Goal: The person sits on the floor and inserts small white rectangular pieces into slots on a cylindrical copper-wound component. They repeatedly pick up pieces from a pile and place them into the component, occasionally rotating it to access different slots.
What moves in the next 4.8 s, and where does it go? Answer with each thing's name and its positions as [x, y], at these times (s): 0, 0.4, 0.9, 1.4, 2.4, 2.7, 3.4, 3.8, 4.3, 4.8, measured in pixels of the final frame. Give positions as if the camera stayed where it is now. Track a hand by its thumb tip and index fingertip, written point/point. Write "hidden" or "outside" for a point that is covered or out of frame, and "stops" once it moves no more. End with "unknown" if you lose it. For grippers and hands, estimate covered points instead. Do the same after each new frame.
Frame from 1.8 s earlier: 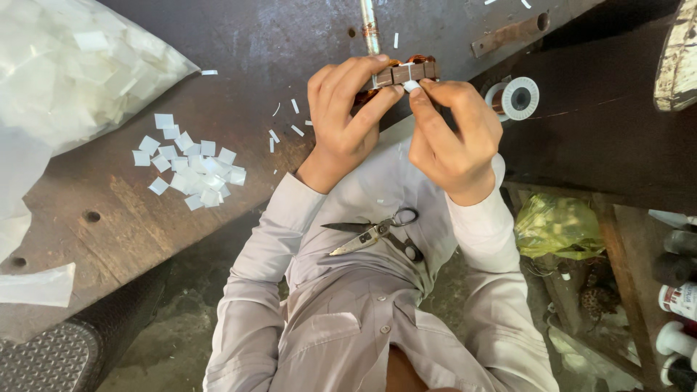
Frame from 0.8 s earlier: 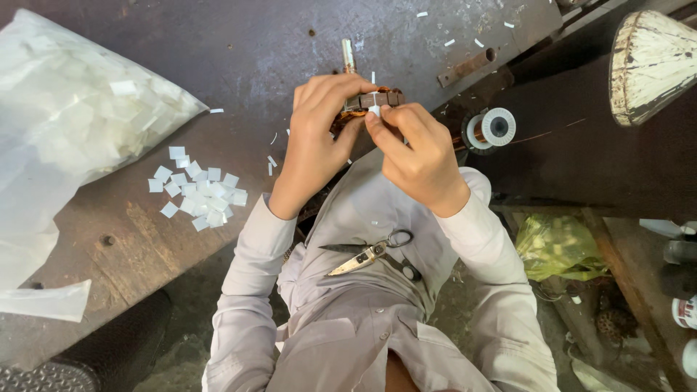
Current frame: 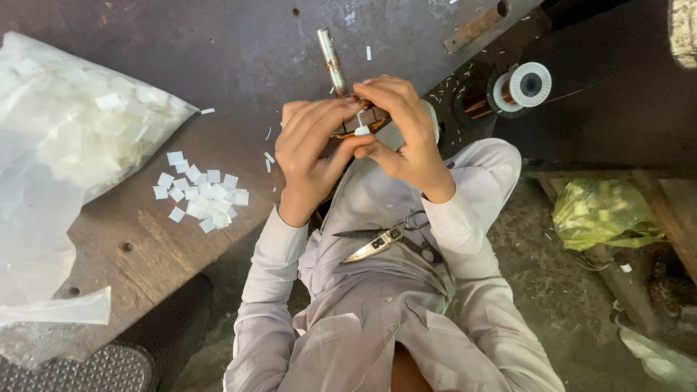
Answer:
copper-wound stator with shaft: [357, 118] [352, 128] [340, 114] [305, 104] [322, 96] [323, 99] [337, 93] [316, 94] [316, 97] [327, 98]
small white insulation piece: [363, 130] [365, 152] [326, 120] hidden hidden hidden hidden hidden hidden hidden
small white insulation piece: hidden hidden hidden hidden hidden hidden hidden hidden [316, 114] [342, 110]
left hand: [371, 135]/[350, 107] [376, 163]/[358, 139] [342, 126]/[320, 104] [313, 118]/[278, 92] [309, 104]/[305, 97] [313, 108]/[308, 104] [331, 98]/[336, 84] [308, 94]/[297, 89] [325, 111]/[315, 100] [327, 111]/[321, 107]
right hand: [351, 155]/[361, 85] [364, 185]/[372, 128] [345, 150]/[378, 96] [328, 121]/[333, 104] [324, 117]/[329, 91] [334, 116]/[332, 104] [174, 158]/[158, 157] [171, 157]/[158, 159] [320, 125]/[324, 104] [357, 111]/[352, 106]

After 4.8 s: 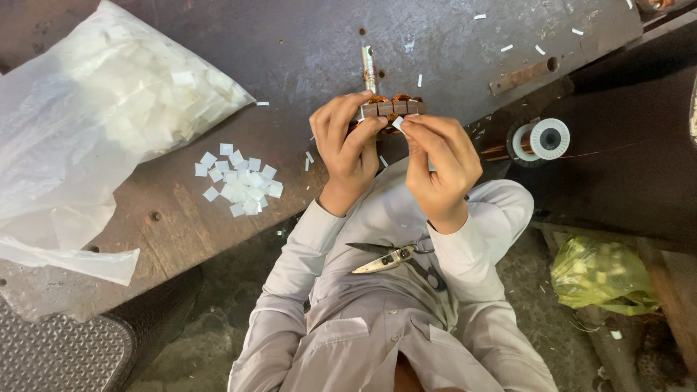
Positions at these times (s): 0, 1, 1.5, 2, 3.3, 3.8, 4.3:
small white insulation piece: [399, 123] [399, 112] [402, 120] [400, 125] [418, 123] [409, 132] [406, 129]
left hand: [379, 123]/[378, 118] [384, 122]/[384, 116] [394, 132]/[388, 94] [392, 129]/[386, 101] [395, 136]/[388, 100] [401, 137]/[393, 107] [400, 136]/[394, 106]
right hand: [411, 126]/[410, 121] [407, 130]/[399, 116] [422, 133]/[409, 122] [411, 126]/[412, 129] [424, 127]/[427, 125] [416, 135]/[419, 138] [411, 137]/[409, 132]

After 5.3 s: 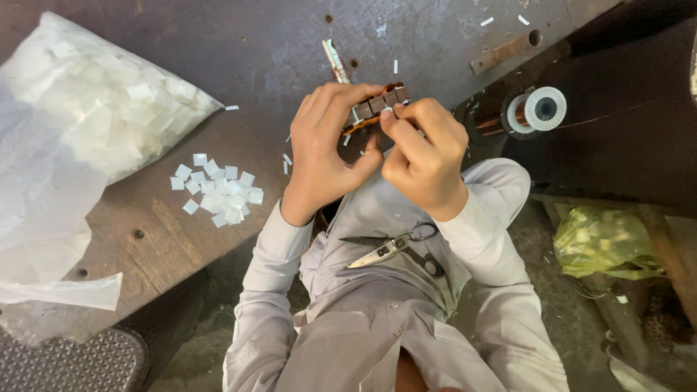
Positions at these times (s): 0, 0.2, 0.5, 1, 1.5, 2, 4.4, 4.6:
copper-wound stator with shaft: [365, 109] [367, 110] [357, 119] [361, 144] [366, 151] [250, 277] hidden hidden
copper-wound stator with shaft: hidden hidden hidden hidden hidden hidden [678, 16] [632, 0]
small white insulation piece: [388, 110] [386, 111] [371, 123] [374, 167] hidden hidden hidden hidden
left hand: [371, 137]/[374, 91] [371, 137]/[375, 94] [380, 140]/[362, 103] [385, 175]/[364, 149] [312, 158]/[314, 107] [229, 280]/[231, 268] [625, 7]/outside outside
right hand: [398, 124]/[388, 119] [404, 124]/[391, 118] [392, 124]/[396, 112] [371, 195]/[381, 134] [380, 176]/[393, 121] [324, 305]/[272, 218] [467, 191]/[476, 190] [476, 199]/[486, 199]

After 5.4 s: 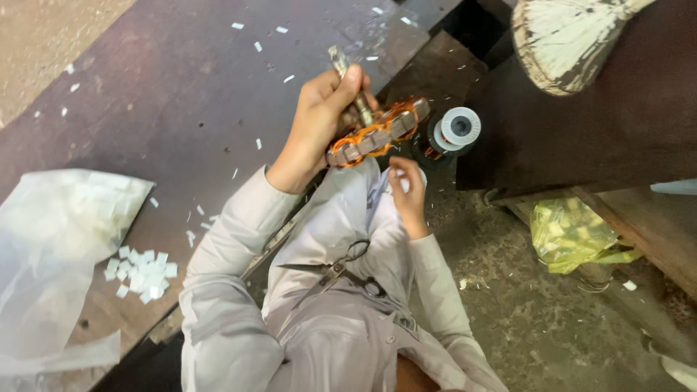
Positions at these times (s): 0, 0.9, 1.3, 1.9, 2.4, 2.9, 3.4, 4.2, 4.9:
copper-wound stator with shaft: [377, 134] [238, 181] [198, 188] [190, 189] [197, 183] [173, 220] [173, 220] [187, 200] [223, 195]
small white insulation piece: hidden hidden hidden hidden hidden hidden [168, 252] [230, 167] [269, 188]
left hand: [352, 70]/[365, 88] [205, 144]/[252, 152] [208, 193]/[178, 182] [219, 190]/[197, 192] [231, 191]/[216, 191] [160, 255]/[150, 249] [167, 254]/[160, 252] [211, 183]/[187, 165] [256, 202]/[241, 179]
right hand: [387, 167]/[389, 156] [238, 168]/[245, 134] [232, 171]/[222, 153] [216, 179]/[211, 167] [234, 183]/[229, 180] [229, 182]/[221, 171] [210, 232]/[197, 228] [237, 167]/[237, 163] [285, 186]/[269, 188]

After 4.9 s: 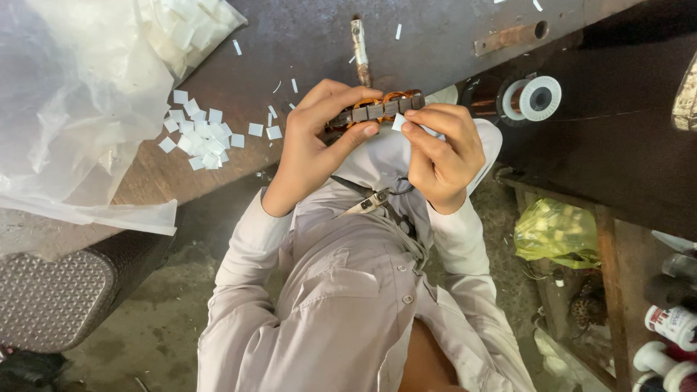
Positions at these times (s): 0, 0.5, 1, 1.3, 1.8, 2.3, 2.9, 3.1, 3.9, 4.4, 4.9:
copper-wound stator with shaft: [372, 111] [381, 115] [384, 112] [386, 108] [387, 106] [390, 104] [396, 100] [398, 101] [380, 124] [377, 106] [390, 90]
small white insulation piece: [400, 122] [396, 128] [395, 127] [396, 117] [403, 113] [407, 108] [408, 106] [409, 105] [386, 135] [389, 133] [409, 92]
left hand: [377, 131]/[375, 94] [378, 130]/[377, 93] [383, 131]/[380, 95] [388, 125]/[385, 90] [393, 121]/[390, 85] [395, 117]/[396, 81] [393, 126]/[400, 79] [387, 123]/[399, 80] [393, 144]/[377, 109] [399, 142]/[385, 112] [387, 105]/[370, 81]
right hand: [412, 127]/[409, 125] [410, 135]/[407, 130] [406, 128]/[403, 128] [405, 127]/[402, 123] [410, 123]/[411, 123] [409, 121]/[408, 119] [428, 130]/[414, 108] [416, 124]/[409, 112] [389, 155]/[410, 101] [384, 149]/[409, 102] [399, 113]/[404, 101]

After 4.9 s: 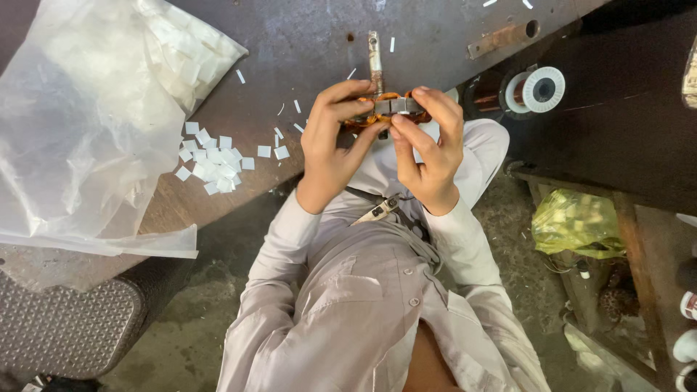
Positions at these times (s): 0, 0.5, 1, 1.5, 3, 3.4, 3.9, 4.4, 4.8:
copper-wound stator with shaft: [383, 110] [387, 92] [387, 95] [378, 102] [396, 114] [398, 118] [403, 118] [409, 126] [397, 129]
small white insulation piece: [281, 152] [281, 152] [281, 152] hidden [411, 106] [408, 127] [415, 122] [416, 126] [402, 132]
left hand: [383, 120]/[364, 100] [372, 100]/[370, 87] [363, 104]/[370, 78] [372, 101]/[349, 78] [381, 117]/[389, 104] [381, 130]/[398, 128] [388, 132]/[403, 130] [411, 149]/[407, 108] [414, 149]/[396, 110]
right hand: [395, 126]/[399, 116] [392, 111]/[396, 93] [284, 164]/[268, 151] [281, 189]/[273, 173] [431, 117]/[430, 115] [421, 135]/[422, 136] [424, 143]/[421, 133] [433, 146]/[426, 139] [423, 137]/[431, 115]

